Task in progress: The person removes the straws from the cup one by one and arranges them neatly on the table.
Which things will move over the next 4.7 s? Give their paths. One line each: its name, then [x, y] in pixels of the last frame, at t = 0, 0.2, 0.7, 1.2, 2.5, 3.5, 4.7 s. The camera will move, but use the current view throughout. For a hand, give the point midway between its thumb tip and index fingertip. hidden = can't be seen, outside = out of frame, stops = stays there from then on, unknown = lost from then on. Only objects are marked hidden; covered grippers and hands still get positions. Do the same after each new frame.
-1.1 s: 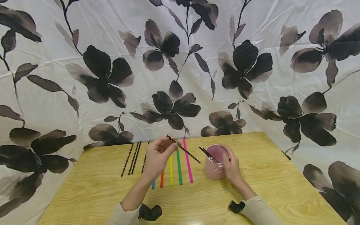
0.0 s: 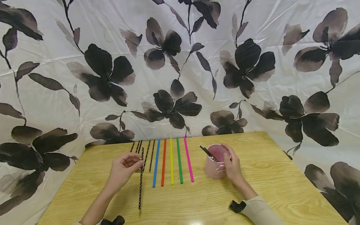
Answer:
black patterned paper straw: [141, 178] [141, 184] [139, 196] [142, 200] [146, 201] stops
left hand: [138, 159] [138, 164] [140, 175] [144, 180] [146, 181] [146, 181] [170, 160]

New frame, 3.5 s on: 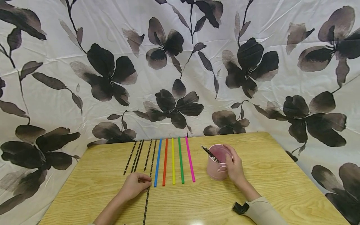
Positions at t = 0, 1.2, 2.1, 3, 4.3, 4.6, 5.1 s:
black patterned paper straw: [209, 153] [209, 153] [210, 153] [207, 152] [164, 159] [155, 168] [143, 184]
left hand: [147, 180] [171, 160] [201, 149] [196, 144] [155, 135] [149, 142] [144, 157]

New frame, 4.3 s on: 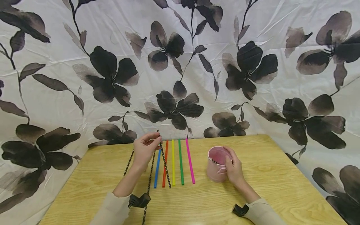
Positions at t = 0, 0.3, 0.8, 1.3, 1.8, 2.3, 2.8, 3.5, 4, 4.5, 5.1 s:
black patterned paper straw: [164, 159] [155, 169] [144, 185] [138, 197] [138, 202] [137, 202] [137, 201] [139, 199] [140, 199] stops
left hand: [156, 136] [150, 143] [144, 158] [139, 171] [139, 177] [140, 179] [141, 177] [141, 177] [141, 177] [141, 177] [139, 175]

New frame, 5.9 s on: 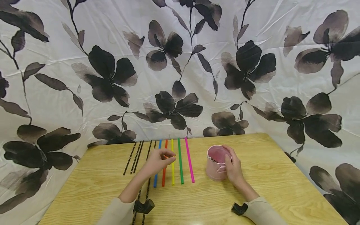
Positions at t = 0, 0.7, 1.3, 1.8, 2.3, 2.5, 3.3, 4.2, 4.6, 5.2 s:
black patterned paper straw: hidden hidden [212, 158] [208, 156] [194, 148] [176, 146] [143, 177] [130, 196] [128, 203] [128, 203]
left hand: [171, 157] [200, 155] [207, 158] [204, 156] [176, 143] [162, 138] [137, 153] [131, 172] [130, 178] [131, 181]

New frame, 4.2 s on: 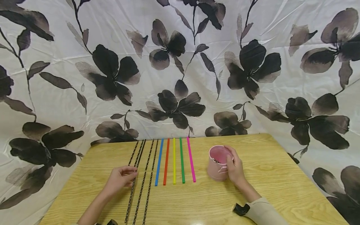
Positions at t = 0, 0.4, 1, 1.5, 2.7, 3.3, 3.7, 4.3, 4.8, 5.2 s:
black patterned paper straw: [132, 194] [129, 200] [129, 201] [130, 200] [130, 200] [129, 201] [132, 199] stops
left hand: [133, 170] [132, 175] [133, 179] [134, 179] [134, 180] [134, 179] [138, 169] [172, 156] [197, 157] [207, 157]

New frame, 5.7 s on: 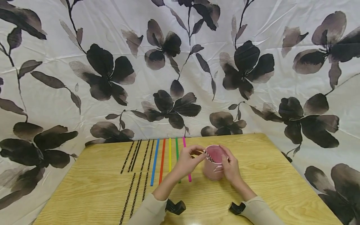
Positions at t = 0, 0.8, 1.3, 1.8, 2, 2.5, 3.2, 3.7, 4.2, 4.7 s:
black and white striped straw: [205, 154] [165, 145] [133, 169] [111, 194] [108, 196] [107, 198] [115, 201] [118, 200] stops
left hand: [201, 152] [153, 133] [130, 150] [114, 165] [111, 167] [111, 171] [121, 176] stops

